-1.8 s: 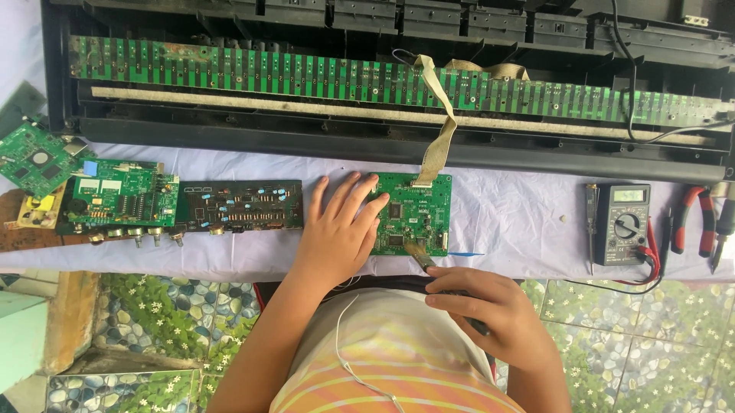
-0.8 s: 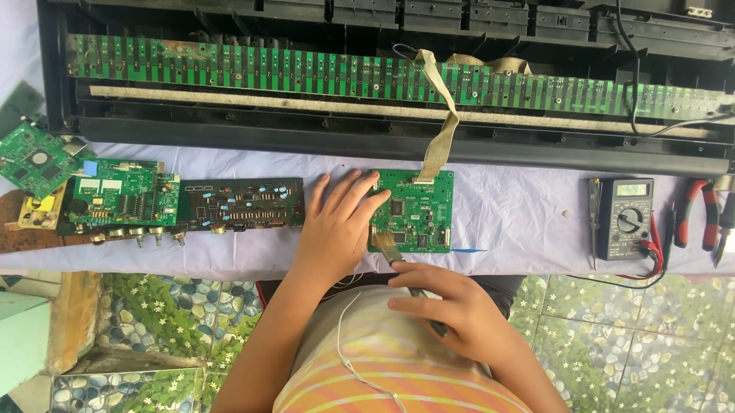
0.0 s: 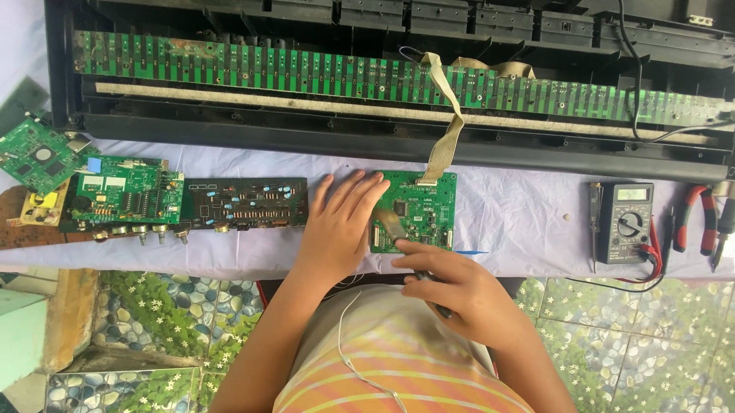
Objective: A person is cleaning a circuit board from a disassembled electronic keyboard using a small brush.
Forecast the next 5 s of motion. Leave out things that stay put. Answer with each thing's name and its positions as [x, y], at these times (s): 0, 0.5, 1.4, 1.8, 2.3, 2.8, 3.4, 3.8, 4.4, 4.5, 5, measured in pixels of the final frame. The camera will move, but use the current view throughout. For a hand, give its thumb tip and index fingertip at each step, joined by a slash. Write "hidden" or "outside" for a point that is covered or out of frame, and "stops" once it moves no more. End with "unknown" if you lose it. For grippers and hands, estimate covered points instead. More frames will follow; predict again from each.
small black-handled brush: [417, 265] [415, 262] [414, 242] [414, 241] [424, 225] [438, 210] [430, 220] [412, 233] [425, 241] [444, 256] [490, 200]
left hand: [363, 216]/[386, 183] [357, 220]/[384, 175] [355, 219]/[383, 177] [355, 220]/[383, 178] [355, 217]/[377, 173] [375, 217]/[372, 172] [373, 214]/[368, 168] [373, 214]/[372, 168] [379, 213]/[383, 178] [383, 216]/[383, 179] [392, 231]/[390, 183]
right hand: [427, 282]/[410, 290] [410, 279]/[403, 291] [412, 255]/[386, 264] [410, 255]/[385, 266] [429, 240]/[404, 249] [437, 215]/[422, 209] [431, 222]/[419, 217] [404, 241]/[389, 240] [423, 261]/[402, 257] [441, 264]/[428, 261] [489, 203]/[482, 211]

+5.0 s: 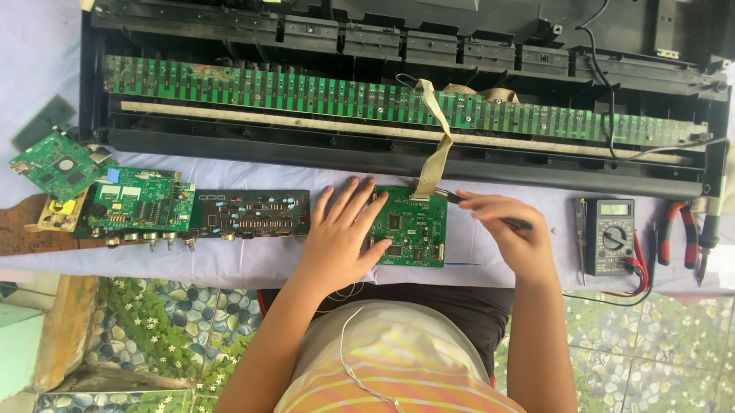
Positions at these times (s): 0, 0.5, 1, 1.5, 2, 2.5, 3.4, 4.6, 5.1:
small black-handled brush: [479, 209] [485, 249] [447, 250] [446, 244] [419, 258] [417, 251] [478, 272] [468, 284] [495, 235]
right hand: [478, 212]/[472, 219] [490, 258]/[481, 259] [455, 265]/[428, 270] [446, 258]/[422, 261] [420, 274]/[405, 278] [419, 264]/[392, 270] [475, 291]/[458, 296] [472, 302]/[453, 308] [521, 229]/[516, 237]

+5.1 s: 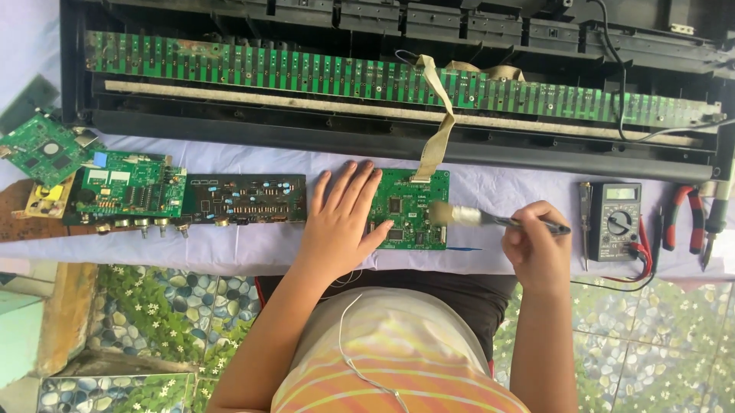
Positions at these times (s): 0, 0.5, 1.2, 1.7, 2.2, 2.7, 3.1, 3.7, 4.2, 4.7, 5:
small green circuit board with ribbon cable: [408, 209] [408, 209] [410, 208] [410, 208] [410, 208] [410, 208] [409, 208] [409, 212] [408, 212] [436, 232] [439, 229]
small black-handled brush: [497, 219] [508, 260] [486, 219] [475, 273] [440, 275] [407, 273] [435, 272] [537, 276] [563, 272] [492, 271] [453, 290]
left hand: [393, 222]/[381, 172] [393, 222]/[381, 172] [393, 221]/[381, 172] [392, 220]/[381, 172] [389, 215]/[380, 173] [378, 208]/[378, 171] [377, 208]/[377, 171] [413, 235]/[410, 227] [410, 235]/[411, 236] [419, 255]/[424, 257] [413, 256]/[416, 255]
right hand: [525, 212]/[519, 221] [545, 245]/[521, 256] [487, 229]/[482, 223] [474, 289]/[460, 279] [441, 289]/[433, 279] [440, 292]/[400, 307] [441, 300]/[418, 295] [524, 277]/[512, 273] [544, 276]/[532, 266] [482, 270]/[475, 256] [426, 292]/[441, 249]

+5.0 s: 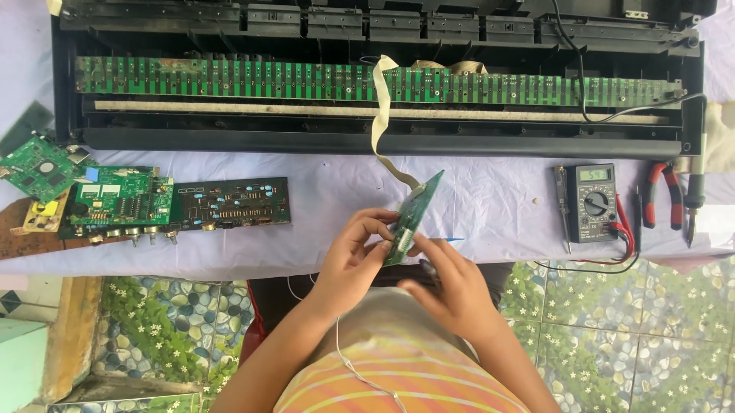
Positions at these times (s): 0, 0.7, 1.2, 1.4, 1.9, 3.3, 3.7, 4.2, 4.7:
small green circuit board with ribbon cable: [412, 217] [379, 221] [390, 227] [390, 229] [389, 225] [387, 208] stops
small black-handled brush: [430, 275] [388, 272] [425, 277] [427, 277] [430, 272] [438, 207] [415, 201] [406, 198] [401, 199]
left hand: [388, 244]/[391, 242] [315, 242]/[362, 221] [325, 233]/[365, 240] [341, 226]/[358, 230] [356, 217]/[351, 235] [372, 220]/[373, 206] [375, 226]/[382, 213] stops
right hand: [405, 280]/[416, 236] [360, 261]/[371, 233] [395, 270]/[375, 251] [396, 270]/[379, 253] [393, 262]/[379, 248] [430, 197]/[421, 191] [430, 205]/[407, 203] [405, 208]/[391, 204] [407, 208]/[388, 212]

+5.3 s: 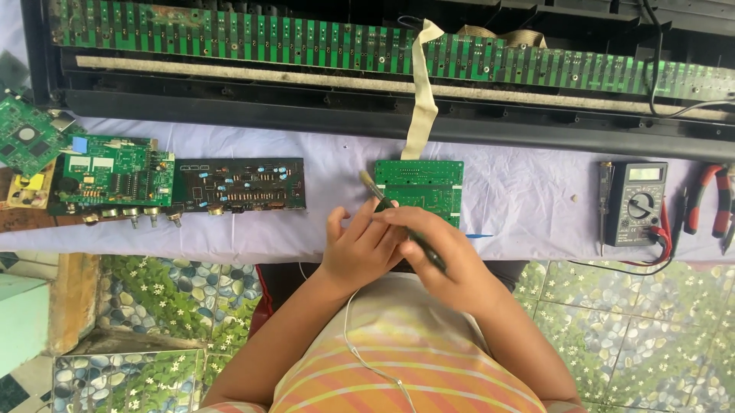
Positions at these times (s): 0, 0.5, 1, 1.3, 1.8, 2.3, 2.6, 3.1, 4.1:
small black-handled brush: [404, 223] [472, 214] [480, 204] [481, 211] [502, 208] [432, 207] [514, 205] [447, 202] [473, 222]
right hand: [407, 241]/[383, 211] [467, 207]/[451, 199] [515, 190]/[486, 203] [490, 204]/[466, 217] [535, 193]/[502, 203] [443, 212]/[420, 213] [537, 197]/[505, 205] [469, 185]/[436, 203] [463, 233]/[451, 230]

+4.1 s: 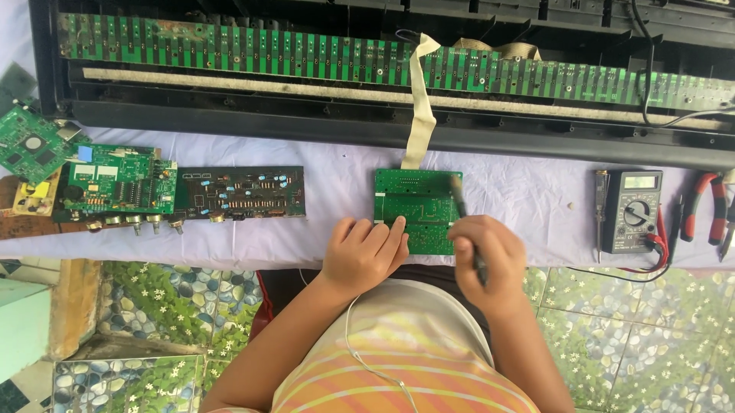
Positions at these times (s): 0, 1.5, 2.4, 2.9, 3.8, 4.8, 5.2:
small black-handled brush: [469, 228] [490, 221] [424, 260] [425, 283] [431, 251] [432, 270] [458, 238]
left hand: [405, 237]/[404, 223] [396, 252]/[399, 242] [404, 251]/[375, 214] [409, 251]/[384, 192] [399, 251]/[386, 190] stops
right hand: [459, 239]/[447, 236] [507, 204]/[477, 226] [413, 272]/[410, 290] [413, 301]/[420, 315] [412, 267]/[426, 286] [417, 287]/[413, 290] [447, 255]/[444, 271]

